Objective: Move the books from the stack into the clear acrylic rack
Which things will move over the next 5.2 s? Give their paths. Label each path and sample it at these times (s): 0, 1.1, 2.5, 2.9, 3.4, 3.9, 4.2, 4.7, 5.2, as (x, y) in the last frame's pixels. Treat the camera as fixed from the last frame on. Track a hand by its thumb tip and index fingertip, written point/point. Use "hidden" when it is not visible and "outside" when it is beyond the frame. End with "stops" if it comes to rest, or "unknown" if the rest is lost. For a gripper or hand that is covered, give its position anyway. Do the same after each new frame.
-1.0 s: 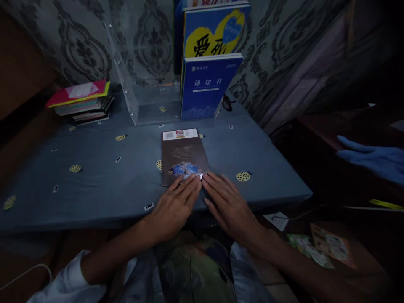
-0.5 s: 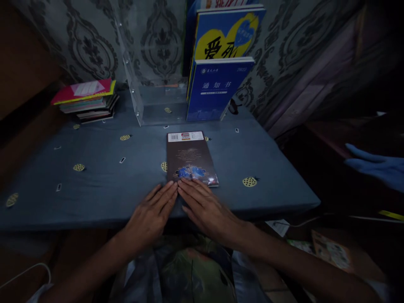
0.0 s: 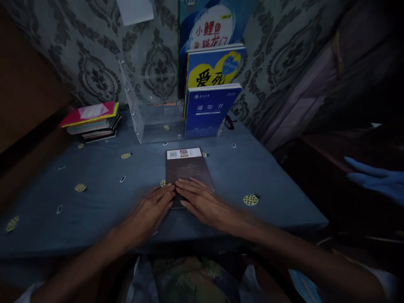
dark blue book with gold title: (188, 175) (196, 209) (199, 155) (202, 154) (205, 146) (220, 84) (214, 96) (210, 109) (210, 109)
left hand: (170, 203)/(180, 195) (178, 203)/(188, 186) (178, 167)/(179, 168) (183, 162)/(182, 156) (186, 154)/(188, 148) (195, 99)/(193, 96) (194, 109)/(193, 105) (192, 115)/(189, 112) (192, 115)/(190, 115)
right hand: (181, 202)/(171, 190) (217, 224)/(206, 192) (225, 163)/(215, 150) (224, 162)/(216, 148) (225, 154)/(216, 149) (235, 89)/(234, 92) (229, 102)/(230, 106) (226, 112)/(228, 97) (225, 112)/(221, 107)

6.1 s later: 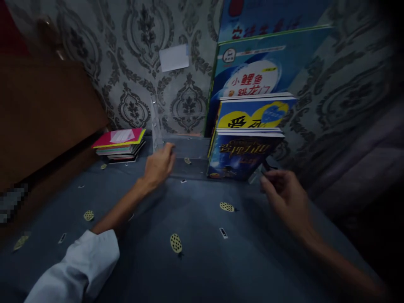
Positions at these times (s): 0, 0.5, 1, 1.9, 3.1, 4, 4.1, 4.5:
pink picture book: (119, 137) (120, 137) (120, 137) (115, 154) (175, 216) (179, 217) stops
left hand: (173, 153)/(175, 147) (143, 146)/(135, 134) (138, 147)/(134, 138) (117, 173)/(124, 168) (140, 257)/(160, 256) (160, 190)/(165, 183) stops

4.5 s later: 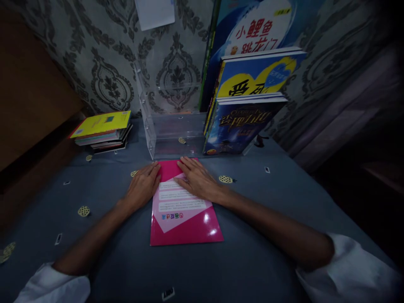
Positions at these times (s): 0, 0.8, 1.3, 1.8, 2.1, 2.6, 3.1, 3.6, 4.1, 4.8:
left hand: (159, 175)/(162, 166) (173, 172)/(176, 162) (193, 170)/(197, 162) (193, 171)/(202, 166) (193, 176)/(204, 171) (196, 187)/(209, 184) (197, 199)/(212, 195) (198, 215)/(219, 211) (201, 243)/(225, 243) (209, 266)/(216, 243)
right hand: (174, 180)/(175, 163) (194, 169)/(188, 159) (203, 155)/(194, 150) (200, 156)/(190, 156) (198, 160)/(190, 160) (196, 167)/(187, 165) (194, 170)/(186, 165) (193, 173)/(186, 164) (193, 173)/(186, 163) (207, 222)/(192, 199)

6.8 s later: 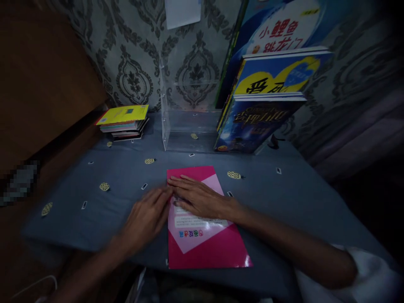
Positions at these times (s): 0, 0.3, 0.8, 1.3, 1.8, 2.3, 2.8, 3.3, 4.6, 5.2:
pink picture book: (201, 212) (201, 213) (201, 216) (199, 217) (200, 214) (200, 213) (196, 229) (200, 234) (204, 199) (205, 198)
left hand: (168, 205)/(174, 197) (170, 186)/(176, 175) (178, 185)/(186, 173) (196, 183)/(203, 171) (210, 183)/(216, 173) (219, 215)/(228, 204) outside/(229, 256) (166, 265)/(191, 251) (178, 173)/(183, 165) (204, 174)/(206, 164)
right hand: (174, 204)/(165, 188) (178, 195)/(173, 176) (185, 190)/(184, 172) (202, 185)/(199, 168) (214, 191)/(210, 173) (228, 230)/(220, 203) (234, 299)/(224, 257) (237, 285)/(218, 265) (221, 177)/(212, 169) (221, 177)/(212, 170)

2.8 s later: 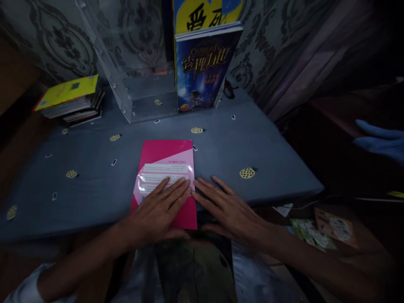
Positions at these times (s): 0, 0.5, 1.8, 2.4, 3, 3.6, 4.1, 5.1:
pink picture book: (165, 181) (164, 181) (169, 155) stops
left hand: (189, 232)/(193, 190) (143, 213)/(162, 197) (146, 142)/(150, 133) (170, 136)/(172, 127) (179, 130)/(188, 122) (184, 145)/(194, 137) (189, 180)/(204, 171) (161, 165)/(161, 147)
right hand: (200, 217)/(188, 192) (195, 204)/(181, 198) (185, 134)/(177, 130) (184, 134)/(177, 130) (184, 137)/(178, 133) (191, 156)/(183, 149) (207, 192)/(193, 181) (207, 197)/(192, 187)

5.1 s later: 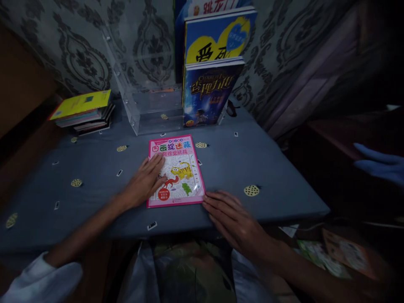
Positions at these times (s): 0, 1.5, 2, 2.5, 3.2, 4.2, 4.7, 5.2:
pink picture book: (175, 169) (175, 170) (173, 144) hidden outside hidden hidden hidden
left hand: (165, 178)/(166, 160) (158, 160)/(155, 149) (148, 154)/(153, 141) unknown
right hand: (212, 215)/(197, 203) (187, 161)/(188, 144) (200, 137)/(199, 142) outside outside (152, 118)/(134, 117) (158, 134)/(144, 132) (163, 142)/(151, 141)

